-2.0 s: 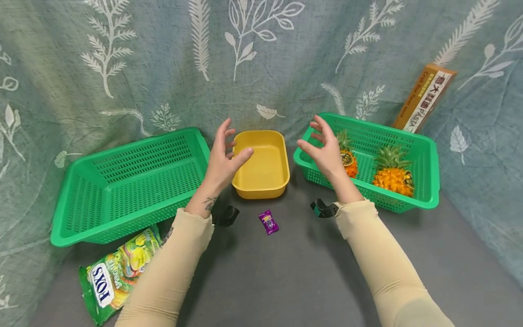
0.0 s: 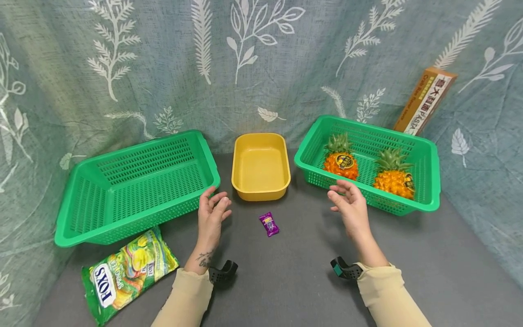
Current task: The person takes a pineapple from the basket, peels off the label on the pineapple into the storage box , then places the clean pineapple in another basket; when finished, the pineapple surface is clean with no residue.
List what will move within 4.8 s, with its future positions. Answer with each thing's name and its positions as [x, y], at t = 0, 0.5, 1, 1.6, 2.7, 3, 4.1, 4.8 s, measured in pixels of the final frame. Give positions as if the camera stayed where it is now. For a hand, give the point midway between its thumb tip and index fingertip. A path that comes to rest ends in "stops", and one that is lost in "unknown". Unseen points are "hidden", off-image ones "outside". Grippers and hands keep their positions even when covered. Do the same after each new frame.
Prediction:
yellow-orange pineapple: [394, 180] [394, 180] [394, 180] [394, 180] [394, 180] [391, 175] [386, 172] [392, 162]
left hand: [211, 190] [210, 192] [206, 194] [180, 197] stops
right hand: [320, 185] [316, 186] [318, 187] [325, 180] [386, 157] [380, 163] [370, 170] [374, 153]

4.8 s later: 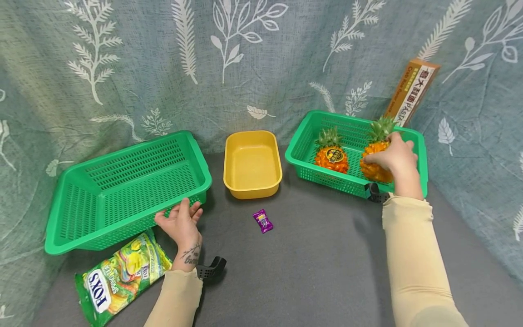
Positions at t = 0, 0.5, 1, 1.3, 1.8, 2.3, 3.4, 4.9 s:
yellow-orange pineapple: [377, 154] [315, 158] [267, 242] [266, 262] [265, 268] [268, 260] stops
black and yellow oval label with white back: [395, 172] [395, 172] [395, 172] [395, 172] [395, 172] [395, 172] [278, 244] [277, 247]
left hand: [169, 201] [169, 200] [168, 201] [185, 208] [223, 250] [225, 258] stops
right hand: [362, 147] [305, 160] [265, 244] [266, 261] [263, 270] [270, 244] [271, 236] [266, 238]

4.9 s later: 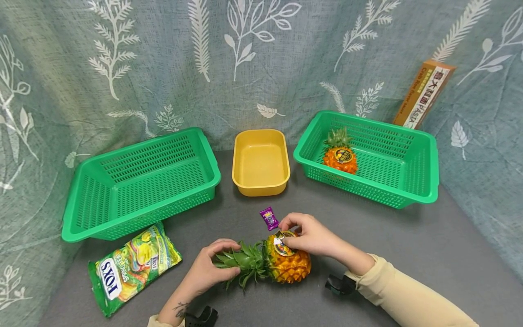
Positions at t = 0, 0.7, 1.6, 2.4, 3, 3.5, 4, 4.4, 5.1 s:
black and yellow oval label with white back: [284, 244] [285, 250] [281, 171] [263, 182] stops
right hand: [273, 235] [280, 244] [275, 178] [271, 171] [319, 178] [329, 184] [342, 182] [347, 182] [347, 182]

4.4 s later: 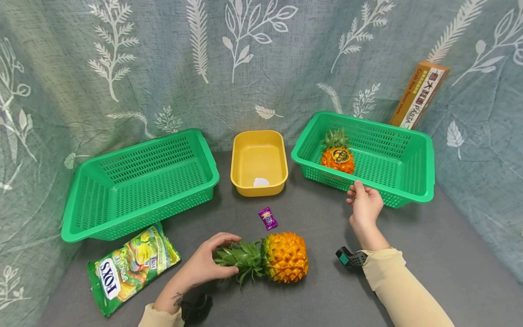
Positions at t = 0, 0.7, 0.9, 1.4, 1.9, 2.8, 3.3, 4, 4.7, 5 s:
yellow-orange pineapple: [274, 258] [273, 258] [277, 258] [277, 258] [276, 255] [254, 268] [244, 265] [247, 256] stops
left hand: [233, 251] [232, 248] [231, 238] [273, 236] [294, 244] [259, 281] [248, 277] [238, 257] [237, 259] [236, 252]

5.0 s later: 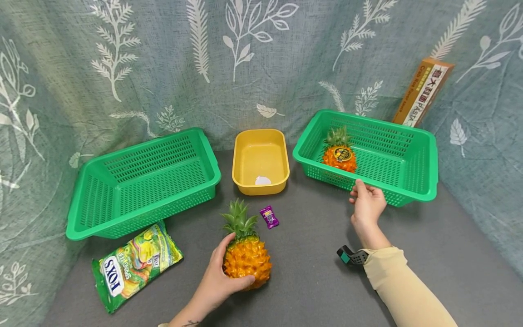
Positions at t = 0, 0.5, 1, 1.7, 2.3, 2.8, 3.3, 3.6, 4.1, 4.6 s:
yellow-orange pineapple: [246, 253] [244, 257] [234, 246] [185, 161] [164, 183] stops
left hand: [237, 250] [234, 253] [223, 243] [174, 159] [175, 153] [167, 159] [197, 197] [191, 195] [184, 192] [179, 193]
right hand: [347, 180] [347, 180] [347, 180] [347, 180] [347, 180] [347, 180] [347, 180] [347, 179] [347, 180] [325, 183]

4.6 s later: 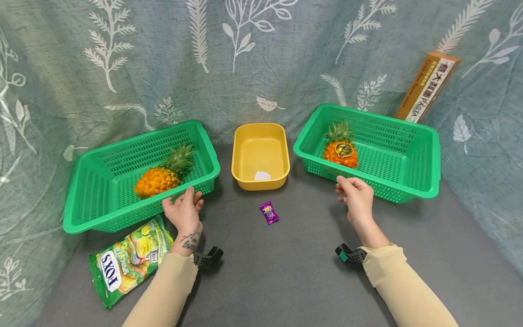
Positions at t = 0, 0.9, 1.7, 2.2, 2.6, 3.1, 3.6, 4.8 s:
deep orange pineapple: [340, 150] [340, 150] [336, 149] [336, 149] [339, 148] [338, 133] [301, 158] [279, 265]
right hand: [326, 179] [332, 121] [327, 137] [325, 146] [328, 145] [326, 131] [296, 158] [279, 261]

